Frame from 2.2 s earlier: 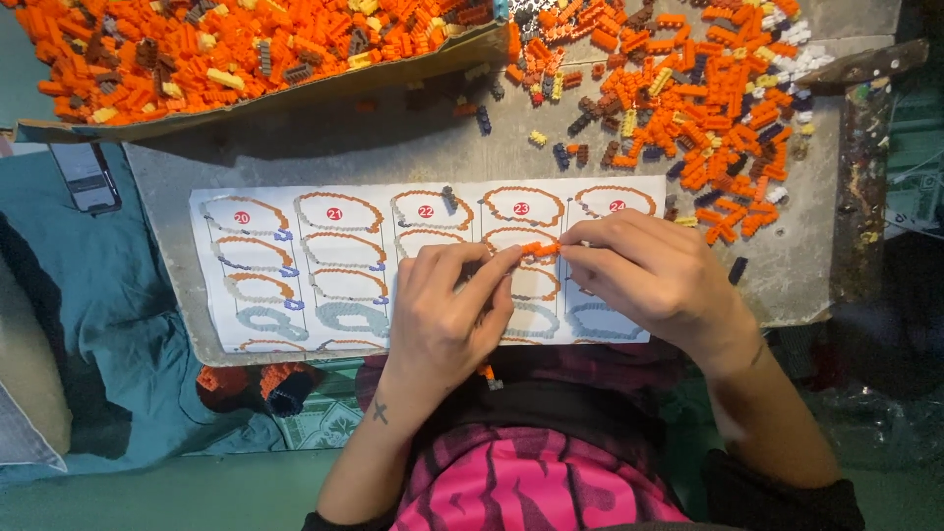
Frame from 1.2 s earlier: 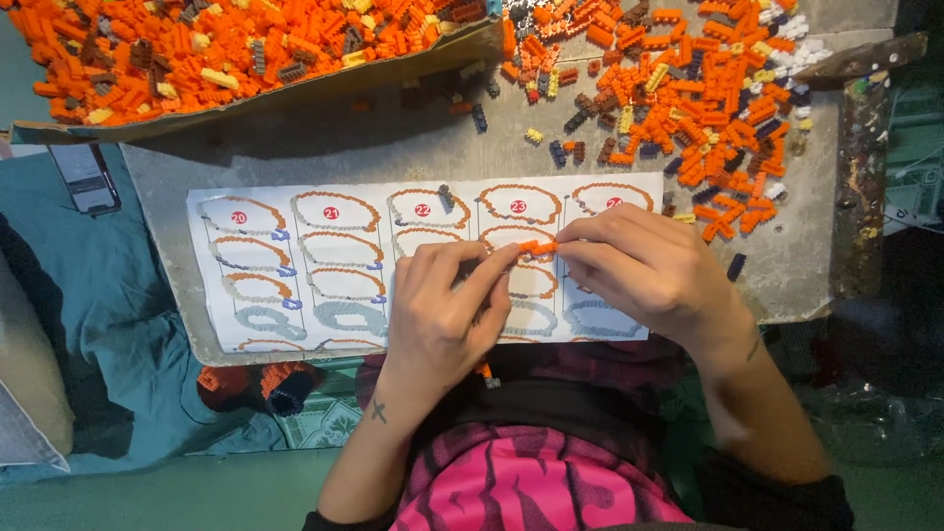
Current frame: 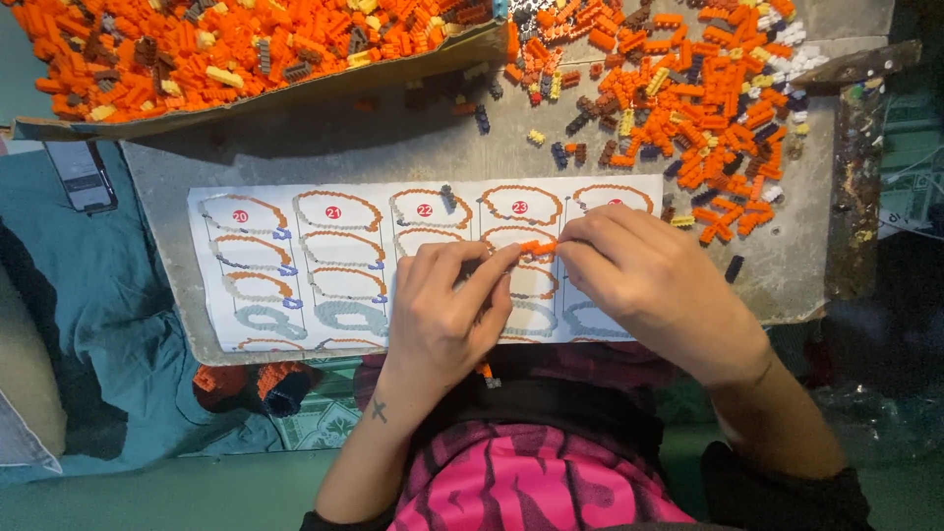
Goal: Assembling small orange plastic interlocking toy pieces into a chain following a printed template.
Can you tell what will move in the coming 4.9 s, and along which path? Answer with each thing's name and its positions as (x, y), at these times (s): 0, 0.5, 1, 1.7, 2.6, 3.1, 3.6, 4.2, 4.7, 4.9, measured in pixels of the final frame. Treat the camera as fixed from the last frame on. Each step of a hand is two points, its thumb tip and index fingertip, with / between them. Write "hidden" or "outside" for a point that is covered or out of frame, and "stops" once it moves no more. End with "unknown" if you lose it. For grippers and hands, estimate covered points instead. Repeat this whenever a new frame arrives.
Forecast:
orange toy brick chain: (528, 248) (523, 248) (525, 247) (488, 285) (505, 282) (498, 287) (507, 291) (517, 294) stops
left hand: (501, 273)/(515, 247) (502, 274)/(516, 247) (499, 275)/(515, 245) (453, 269)/(473, 255) (502, 280)/(513, 244) (497, 290)/(518, 245) (516, 295)/(520, 247) (530, 298)/(522, 254) stops
right hand: (567, 252)/(571, 255) (563, 252)/(571, 254) (565, 253)/(569, 253) (560, 231)/(559, 233) (607, 149)/(614, 140) (566, 147)/(577, 140) (589, 218)/(587, 214) (573, 236)/(566, 228) (547, 241)/(550, 240) (547, 241)/(549, 241)

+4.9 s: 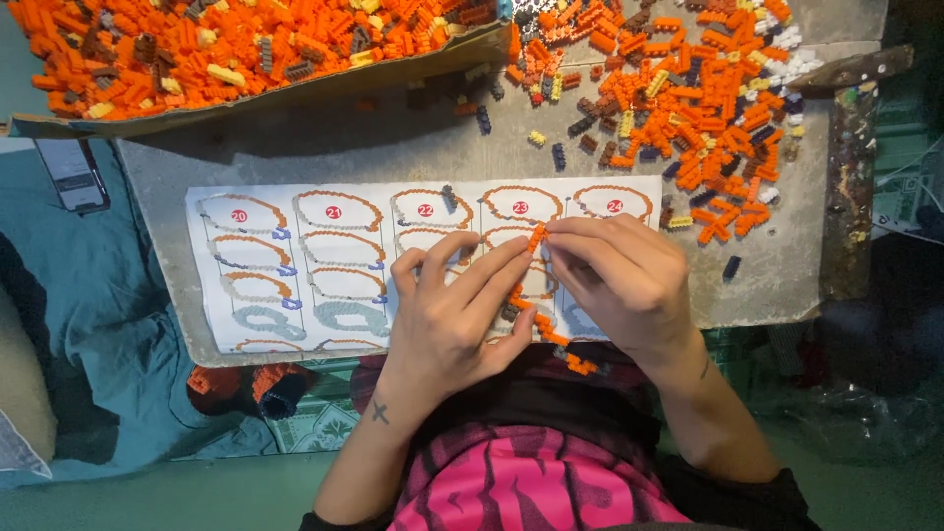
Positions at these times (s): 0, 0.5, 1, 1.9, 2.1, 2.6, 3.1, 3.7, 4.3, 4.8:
orange toy brick chain: (516, 298) (514, 305) (519, 310) (535, 301) (535, 301) (535, 301) (535, 301) (548, 319) (539, 318) (527, 318)
small orange toy brick: hidden hidden hidden hidden hidden (545, 327) (580, 271) (559, 251) (542, 234) (537, 233)
left hand: (532, 299)/(528, 252) (532, 300)/(528, 253) (528, 310)/(530, 260) (362, 160)/(373, 134) (363, 154)/(379, 134) (538, 333)/(546, 331) (528, 290)/(544, 283) (518, 280)/(534, 253) stops
right hand: (548, 242)/(551, 241) (551, 239)/(552, 238) (552, 244)/(548, 250) (576, 247)/(570, 243) (586, 251)/(582, 245) (553, 326)/(544, 322) (584, 278)/(581, 266) (588, 238)/(575, 240) (563, 231)/(552, 232) (561, 231)/(549, 232)

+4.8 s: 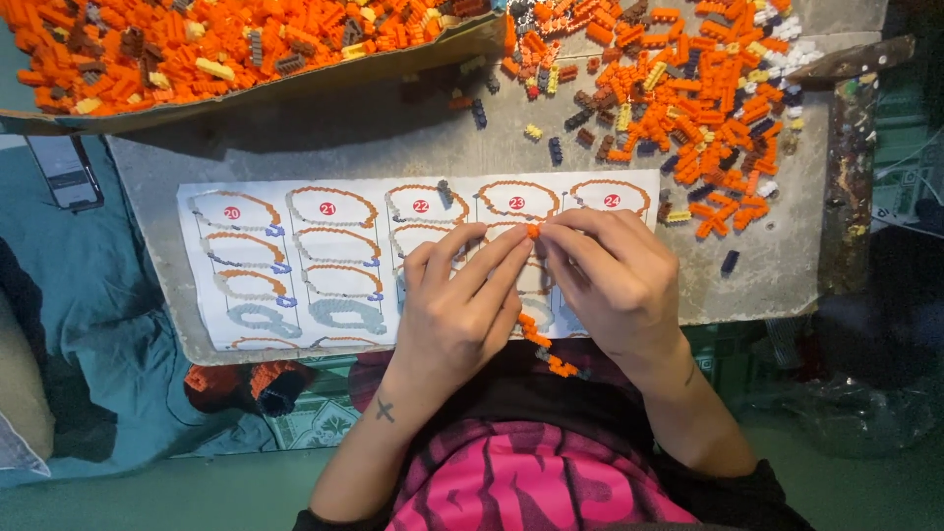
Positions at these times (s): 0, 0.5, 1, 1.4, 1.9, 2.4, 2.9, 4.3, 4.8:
orange toy brick chain: (524, 319) (525, 320) (531, 320) (535, 323) (536, 318) (539, 318) (535, 323) (551, 239) (537, 247)
right hand: (558, 228)/(546, 229) (552, 229)/(543, 232) (548, 234)/(542, 229) (551, 240)/(538, 232) (752, 179)/(743, 157) (756, 192)/(754, 178) (752, 189)/(755, 171) (600, 247)/(600, 234) (582, 236)/(575, 245)

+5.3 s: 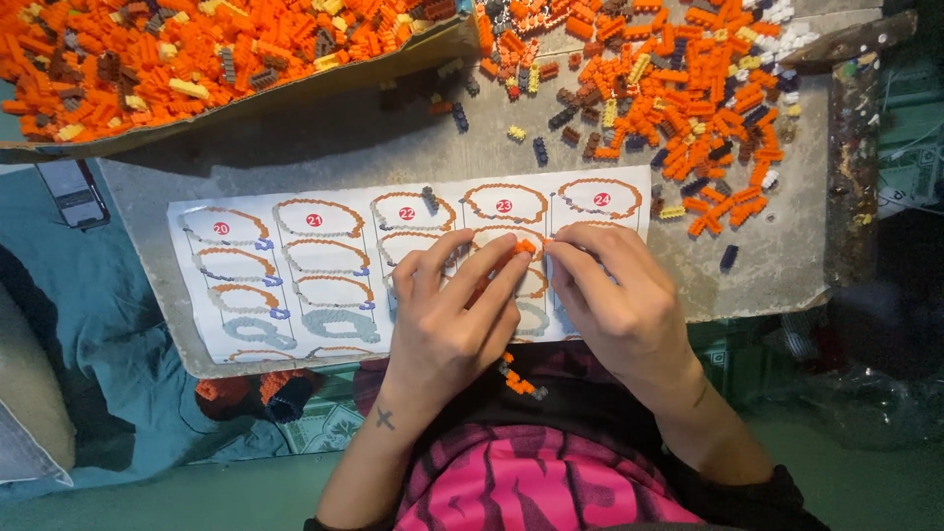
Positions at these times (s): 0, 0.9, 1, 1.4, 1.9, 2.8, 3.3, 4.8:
orange toy brick chain: (518, 251) (521, 250) (520, 250) (520, 249) (522, 249) (522, 249) (522, 250) (500, 268)
right hand: (561, 238)/(548, 246) (557, 249)/(546, 247) (556, 250)/(545, 247) (554, 246)/(543, 247) (545, 247)/(540, 252) (543, 252)/(540, 258) (544, 255)/(536, 256) (551, 253)/(549, 244)

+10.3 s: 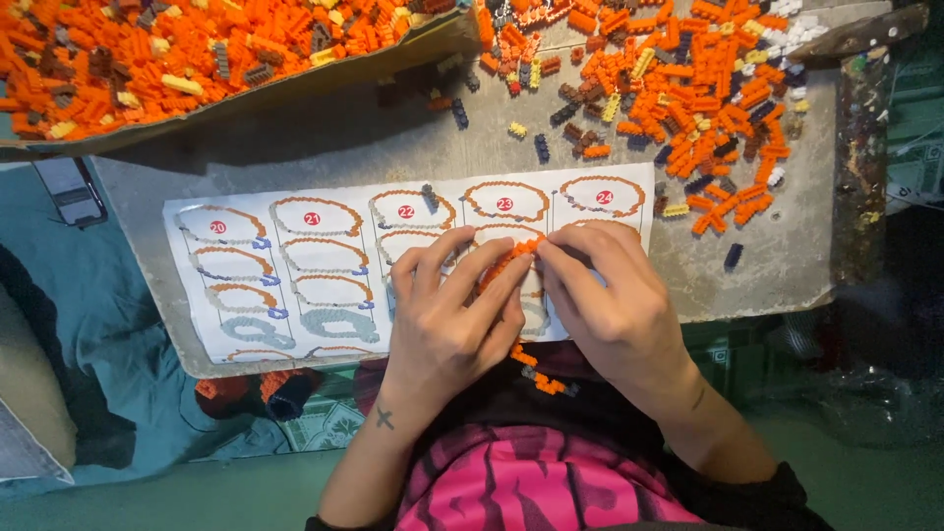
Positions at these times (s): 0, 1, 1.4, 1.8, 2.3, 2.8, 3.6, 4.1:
orange toy brick chain: (499, 265) (495, 266) (494, 266) (492, 269) (490, 271) (490, 270) (510, 255) (492, 293)
small orange toy brick: hidden hidden (564, 223) (549, 236) (548, 237) (544, 237) (549, 237) (557, 232)
left hand: (510, 283)/(526, 257) (510, 285)/(525, 256) (511, 286)/(528, 251) (514, 282)/(525, 248) (514, 282)/(528, 247) (516, 280)/(526, 246) (520, 322)/(534, 293) unknown
right hand: (549, 254)/(543, 243) (588, 208)/(591, 197) (577, 232)/(573, 225) (562, 239)/(562, 231) (564, 238)/(561, 232) (563, 236)/(556, 235) (573, 243)/(558, 234) (567, 217)/(570, 209)

